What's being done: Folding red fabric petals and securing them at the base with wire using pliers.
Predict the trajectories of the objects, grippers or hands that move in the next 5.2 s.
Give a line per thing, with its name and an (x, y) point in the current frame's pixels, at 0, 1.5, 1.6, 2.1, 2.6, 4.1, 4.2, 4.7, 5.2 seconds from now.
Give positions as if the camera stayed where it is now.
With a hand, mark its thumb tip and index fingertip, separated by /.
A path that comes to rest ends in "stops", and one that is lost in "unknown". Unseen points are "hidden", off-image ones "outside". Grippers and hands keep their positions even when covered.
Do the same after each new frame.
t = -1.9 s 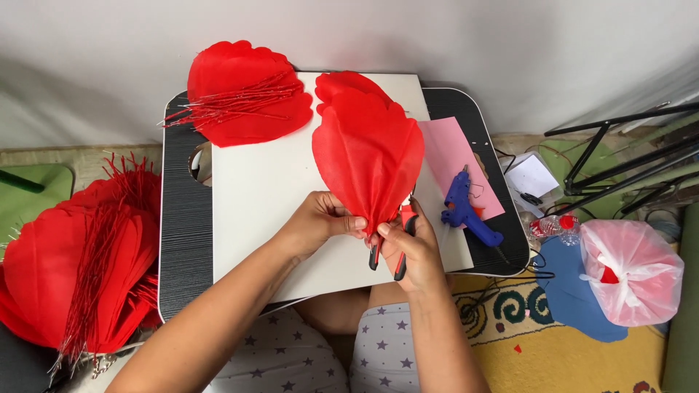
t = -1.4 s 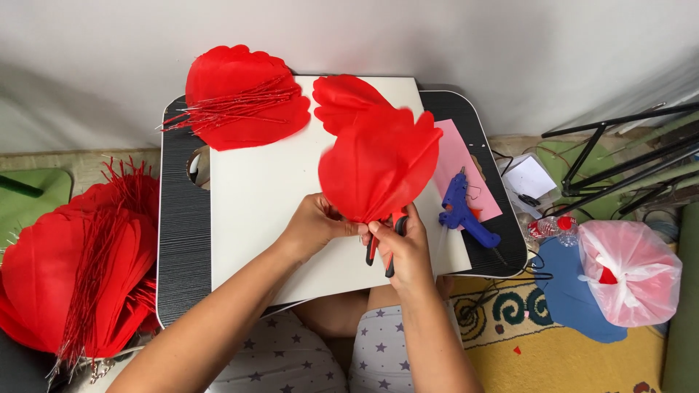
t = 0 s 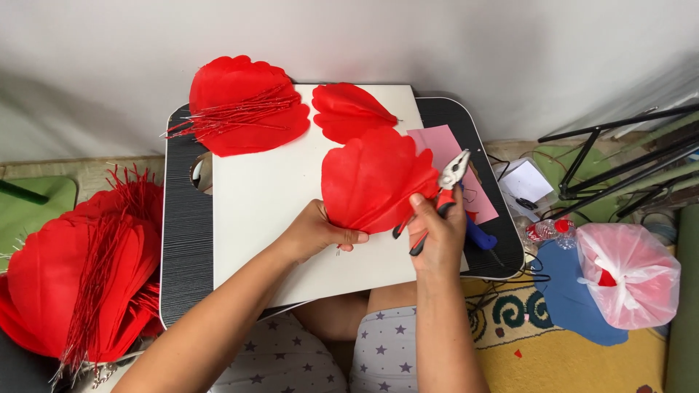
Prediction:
red fabric petal with wired base: (378, 181) (387, 182) (387, 181) (377, 175) (348, 161) (309, 145) (307, 145) (308, 147) (301, 147)
pliers with red and black handles: (443, 194) (457, 180) (451, 183) (438, 179) (442, 180) (389, 259) (393, 254) (381, 262) (385, 259)
left hand: (368, 240)/(367, 220) (364, 222)/(363, 206) (367, 223)/(367, 205) (358, 210)/(363, 218) (360, 222)/(356, 206) (352, 215)/(341, 184) (351, 214)/(340, 184) (349, 214)/(337, 180) (345, 208)/(335, 180)
right hand: (414, 192)/(440, 168) (437, 177)/(454, 158) (428, 183)/(449, 159) (418, 180)/(428, 158) (436, 171)/(439, 166) (393, 251)/(384, 256) (392, 266)/(388, 261) (383, 266)/(387, 288) (387, 268)/(403, 295)

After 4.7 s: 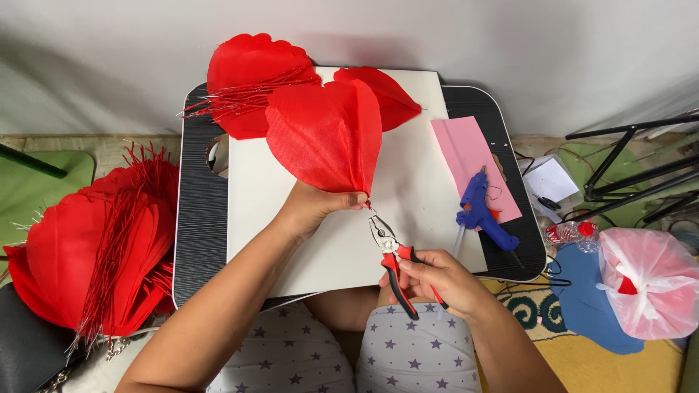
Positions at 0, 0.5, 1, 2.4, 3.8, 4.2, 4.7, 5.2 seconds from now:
red fabric petal with wired base: (327, 133) (320, 133) (323, 129) (329, 144) (342, 142) (342, 137) (345, 139) (352, 144)
pliers with red and black handles: (398, 259) (402, 256) (399, 260) (401, 238) (410, 276) (405, 273) (396, 266) (391, 276)
left hand: (366, 206)/(355, 170) (363, 200)/(353, 169) (364, 206)/(355, 173) (363, 200)/(359, 194) (367, 220)/(369, 213) (363, 212)/(361, 204) (359, 216)/(359, 208) (362, 220)/(362, 214)
right hand: (400, 262)/(402, 285) (404, 265)/(418, 294) (398, 258)/(425, 293) (414, 236)/(399, 223) (411, 285)/(401, 293) (405, 288)/(399, 290) (410, 262)/(402, 292) (405, 272)/(419, 300)

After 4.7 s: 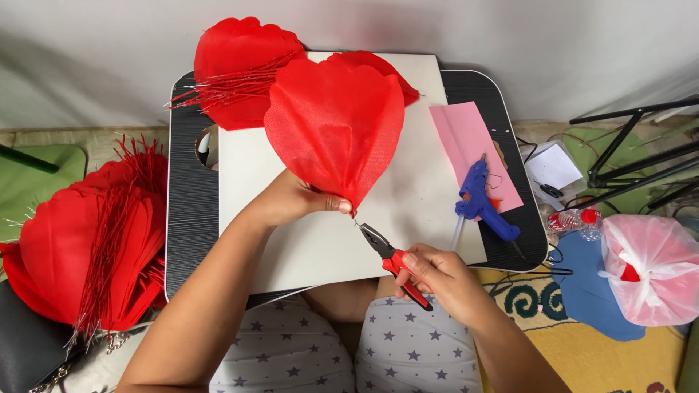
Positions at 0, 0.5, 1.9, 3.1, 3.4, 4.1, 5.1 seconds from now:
red fabric petal with wired base: (335, 128) (343, 134) (336, 126) (314, 123) (316, 118) (318, 113) (358, 124)
pliers with red and black handles: (392, 260) (387, 270) (387, 256) (408, 234) (399, 259) (499, 140) (474, 120)
left hand: (352, 209)/(352, 201) (354, 214)/(354, 207) (358, 202)/(354, 197) (357, 186)/(351, 185) (357, 189)/(351, 189) (350, 169)/(346, 164) (354, 171)/(361, 167)
right hand: (406, 256)/(398, 286) (400, 266)/(415, 295) (398, 256)/(404, 282) (401, 248)/(403, 220) (407, 260)/(401, 263) (480, 158)/(491, 190) (423, 102)/(410, 108)

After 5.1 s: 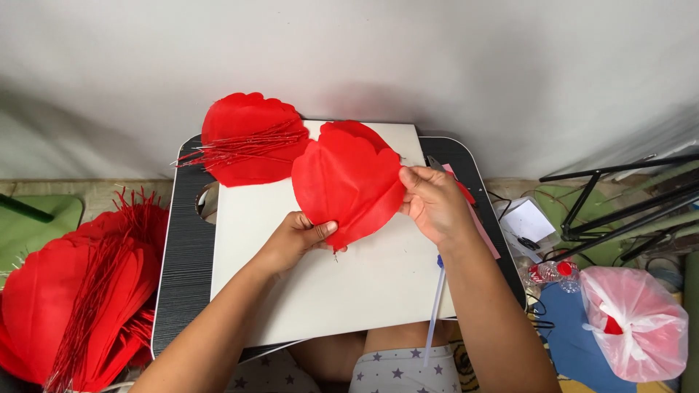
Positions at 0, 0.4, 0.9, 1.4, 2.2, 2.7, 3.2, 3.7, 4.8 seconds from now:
red fabric petal with wired base: (345, 186) (354, 184) (352, 184) (353, 187) (321, 166) (290, 160) (273, 170) (361, 138) (327, 216)
left hand: (341, 226)/(348, 222) (347, 240)/(348, 228) (340, 231)/(336, 221) (345, 239)/(341, 228) (336, 222)/(336, 215) (332, 218)/(324, 210) (325, 220)/(310, 211) (297, 192)/(283, 178) (283, 181)/(280, 180)
right hand: (400, 169)/(390, 173) (409, 160)/(393, 156) (407, 163)/(391, 157) (404, 179)/(391, 175) (405, 160)/(378, 170) (334, 228)/(334, 229) (336, 230)/(335, 231) (421, 165)/(421, 163) (390, 210)/(393, 210)

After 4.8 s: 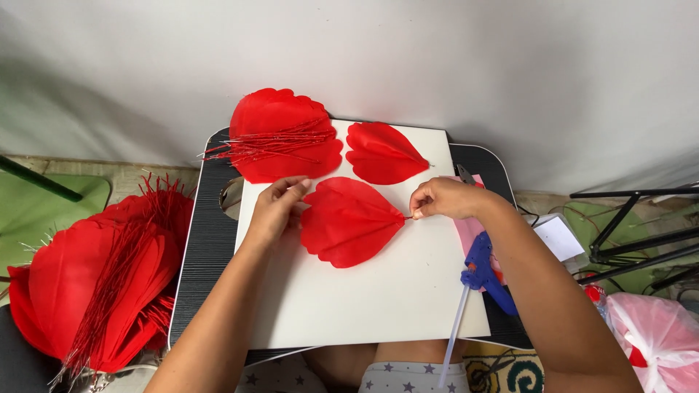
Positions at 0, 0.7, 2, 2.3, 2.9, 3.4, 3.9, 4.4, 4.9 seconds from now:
red fabric petal with wired base: (351, 222) (347, 233) (357, 234) (355, 235) (351, 238) (351, 233) (353, 241) (351, 244) (350, 238)
left hand: (310, 184)/(307, 181) (327, 237)/(335, 200) (285, 227)/(289, 206) (315, 222)/(315, 187) (320, 217)/(321, 210) (327, 203)/(329, 200) (339, 224)/(342, 215) (332, 216)/(330, 216) (333, 206)/(335, 203)
right hand: (416, 221)/(419, 221) (358, 228)/(357, 223) (402, 211)/(399, 201) (404, 230)/(401, 218) (400, 233)/(400, 226) (401, 231)/(399, 223) (368, 229)/(365, 211) (357, 223)/(359, 222) (379, 225)/(379, 220)

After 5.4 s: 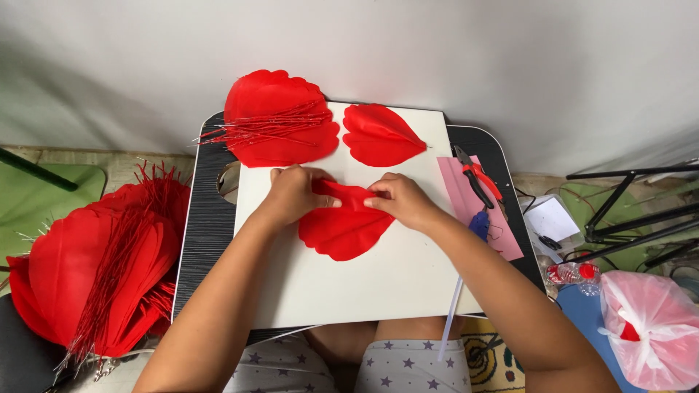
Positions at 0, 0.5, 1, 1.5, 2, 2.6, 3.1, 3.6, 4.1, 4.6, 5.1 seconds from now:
red fabric petal with wired base: (344, 221) (341, 198) (340, 209) (342, 201) (360, 155) (342, 152) (350, 149) (368, 151) (384, 145) (393, 162) (397, 179)
left hand: (335, 205)/(332, 184) (345, 178)/(342, 186) (343, 186)/(339, 188) (340, 180)/(341, 182) (355, 183)/(353, 160) (335, 163)/(337, 154) (370, 188)/(359, 168) (377, 212)/(372, 192) (379, 225)/(377, 206) (369, 217)/(366, 210) (359, 224)/(357, 218)
right hand: (367, 206)/(369, 194) (359, 186)/(362, 191) (360, 194)/(375, 195) (356, 189)/(362, 194) (393, 155)/(392, 160) (361, 168)/(363, 161) (357, 175)/(363, 167) (379, 161)/(380, 156) (391, 162)/(397, 148) (425, 149)/(422, 145) (476, 138)/(464, 146)

